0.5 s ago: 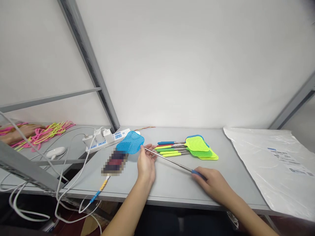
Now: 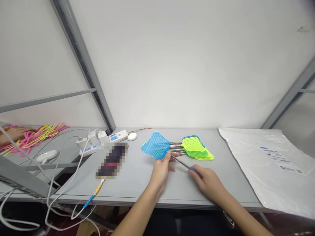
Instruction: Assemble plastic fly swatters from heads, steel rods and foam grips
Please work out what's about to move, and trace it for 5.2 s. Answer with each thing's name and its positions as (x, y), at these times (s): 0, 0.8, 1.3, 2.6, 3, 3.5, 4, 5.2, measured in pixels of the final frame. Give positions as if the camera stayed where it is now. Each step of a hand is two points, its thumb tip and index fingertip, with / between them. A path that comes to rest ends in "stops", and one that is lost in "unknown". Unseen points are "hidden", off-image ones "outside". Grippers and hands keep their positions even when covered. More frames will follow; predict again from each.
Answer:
blue fly swatter with steel rod and blue grip: (171, 156) (171, 159) (165, 155) (174, 132) (169, 132) (161, 127) (161, 127) (166, 128)
left hand: (170, 152)/(177, 154) (179, 158)/(184, 160) (175, 158)/(180, 160) (186, 139)/(186, 142) (179, 137)/(179, 139) (174, 134)/(169, 135) (173, 134)/(169, 136) (178, 136)/(177, 138)
right hand: (190, 171)/(192, 176) (188, 172)/(188, 175) (182, 171)/(182, 175) (191, 142)/(199, 152) (184, 141)/(189, 145) (173, 138)/(177, 146) (174, 141)/(176, 146) (186, 143)/(189, 149)

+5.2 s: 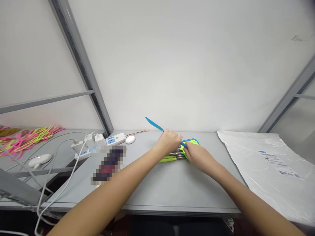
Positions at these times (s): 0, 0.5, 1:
blue fly swatter with steel rod and blue grip: (165, 132) (155, 168) (149, 171)
left hand: (177, 140)/(176, 142) (173, 175)/(174, 176) (174, 180)/(168, 181)
right hand: (185, 148)/(188, 154) (181, 172)/(189, 174) (185, 178)/(192, 181)

